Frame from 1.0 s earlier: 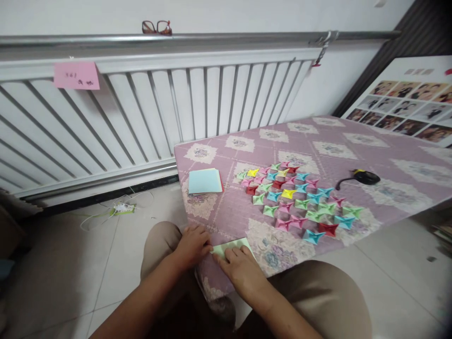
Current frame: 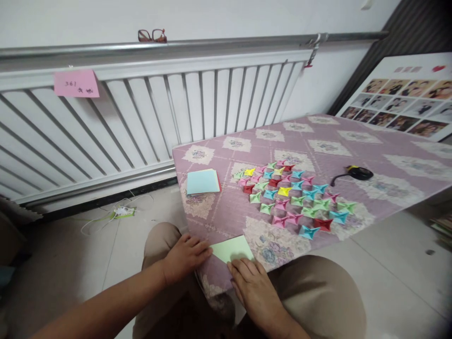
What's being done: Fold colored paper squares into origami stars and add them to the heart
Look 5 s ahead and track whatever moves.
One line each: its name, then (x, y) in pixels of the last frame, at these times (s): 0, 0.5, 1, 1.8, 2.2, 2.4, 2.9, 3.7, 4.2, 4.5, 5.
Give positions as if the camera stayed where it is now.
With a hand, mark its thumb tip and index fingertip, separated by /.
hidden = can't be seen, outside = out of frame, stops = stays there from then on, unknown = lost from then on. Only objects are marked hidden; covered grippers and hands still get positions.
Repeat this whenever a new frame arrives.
light green paper: (232, 250) (231, 251) (228, 250) (229, 233) (231, 236) (235, 235) (233, 235) stops
left hand: (203, 259)/(214, 253) (196, 257)/(207, 250) (205, 250)/(210, 248) (204, 226)/(211, 217) (228, 260)/(231, 244) (228, 250)/(232, 241) (230, 249)/(233, 248) (220, 234)/(219, 237) (220, 233)/(216, 235) stops
right hand: (231, 278)/(225, 265) (234, 277)/(229, 268) (229, 265)/(230, 262) (237, 237)/(239, 244) (241, 237)/(245, 232) (241, 237)/(243, 233) (241, 243)/(237, 248) (239, 245)/(239, 249) (239, 241)/(241, 247) stops

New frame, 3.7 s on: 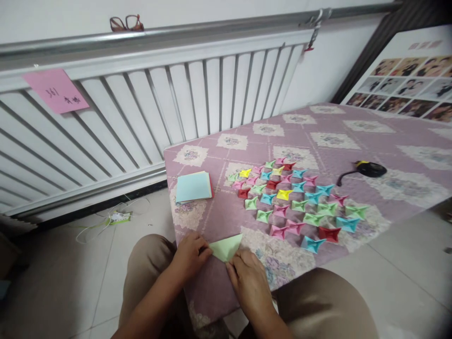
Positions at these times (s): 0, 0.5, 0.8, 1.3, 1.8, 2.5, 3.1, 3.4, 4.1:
left hand: (210, 249)/(208, 252) (209, 246)/(206, 249) (210, 246)/(205, 247) (211, 246)/(206, 246) (212, 246)/(205, 244) (217, 254)/(221, 249) (218, 257)/(225, 252) (211, 253)/(220, 249) (209, 271)/(214, 254)
right hand: (230, 262)/(230, 267) (231, 256)/(233, 264) (232, 256)/(234, 265) (232, 254)/(233, 261) (231, 254)/(233, 259) (231, 254)/(233, 258) (228, 274)/(224, 259) (233, 283)/(225, 263) (236, 282)/(226, 263)

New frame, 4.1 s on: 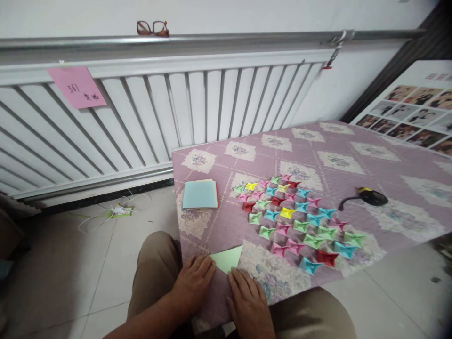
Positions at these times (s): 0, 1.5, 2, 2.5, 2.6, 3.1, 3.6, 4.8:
light green paper: (227, 258) (230, 259) (227, 257) (229, 258) (229, 259) (224, 261) (228, 271) (229, 219)
left hand: (211, 280)/(217, 264) (215, 278)/(221, 263) (229, 294)/(233, 272) (229, 296)/(234, 273) (229, 296)/(234, 273) (227, 294)/(232, 274) (216, 287)/(223, 268) (223, 219)/(225, 220)
right hand: (236, 294)/(227, 275) (238, 295)/(229, 276) (233, 291)/(228, 267) (241, 265)/(240, 244) (241, 257)/(239, 240) (229, 262)/(228, 251) (234, 268)/(237, 268) (231, 220)/(233, 227)

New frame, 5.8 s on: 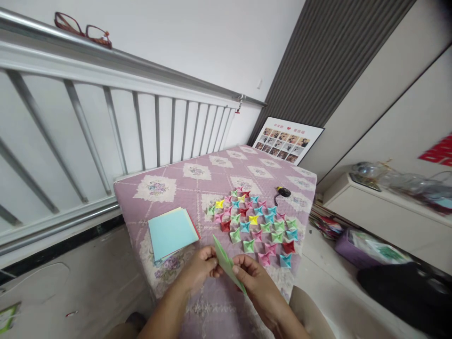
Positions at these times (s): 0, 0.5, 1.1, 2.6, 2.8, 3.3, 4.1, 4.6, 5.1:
light green paper: (227, 264) (227, 265) (227, 261) (225, 254) (224, 254) (224, 260) (229, 272) (226, 274) (225, 275)
left hand: (220, 260)/(221, 258) (221, 259)/(220, 258) (219, 259)/(220, 258) (229, 267)/(229, 260) (227, 266)/(227, 259) (221, 263)/(225, 257) (219, 273)/(228, 252) (218, 267)/(225, 251) (214, 270)/(229, 256)
right hand: (231, 265)/(231, 267) (233, 267)/(234, 269) (233, 264)/(233, 268) (233, 269)/(229, 269) (233, 265)/(230, 268) (235, 263)/(231, 263) (235, 267)/(228, 262) (231, 264)/(226, 259) (226, 269)/(223, 260)

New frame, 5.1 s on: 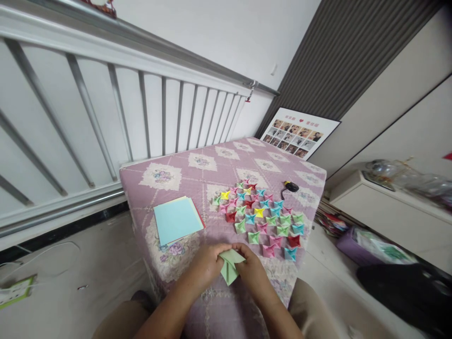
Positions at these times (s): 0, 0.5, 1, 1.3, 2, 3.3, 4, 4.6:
light green paper: (230, 265) (229, 263) (228, 265) (229, 268) (232, 256) (226, 258) (225, 259) (233, 234)
left hand: (220, 258)/(235, 247) (221, 257)/(233, 250) (222, 257)/(233, 255) (225, 258)/(237, 252) (227, 246)/(233, 246) (225, 244)/(225, 247) (221, 244)/(223, 247) (234, 251)/(230, 236)
right hand: (232, 259)/(229, 250) (229, 258)/(228, 249) (243, 249)/(231, 246) (232, 250)/(232, 245) (238, 246)/(240, 250) (238, 246)/(238, 253) (235, 248)/(237, 256) (243, 243)/(244, 254)

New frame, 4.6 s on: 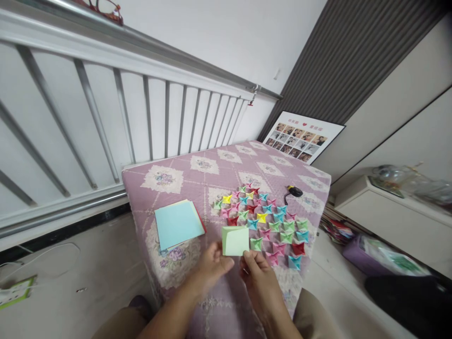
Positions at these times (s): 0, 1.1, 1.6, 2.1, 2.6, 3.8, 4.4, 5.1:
light green paper: (235, 240) (232, 260) (236, 257) (236, 267) (236, 273) (237, 281) (235, 285) (233, 259)
left hand: (236, 258)/(232, 242) (231, 271)/(230, 274) (228, 256)/(231, 259) (228, 262)/(226, 269) (229, 268)/(226, 275) (227, 275)/(226, 278) (230, 269)/(228, 273) (223, 250)/(222, 254)
right hand: (246, 250)/(246, 261) (240, 254)/(239, 244) (241, 253)/(239, 258) (239, 256)/(240, 254) (236, 256)/(236, 263) (233, 258)/(233, 261) (230, 259)/(234, 267) (235, 256)/(232, 256)

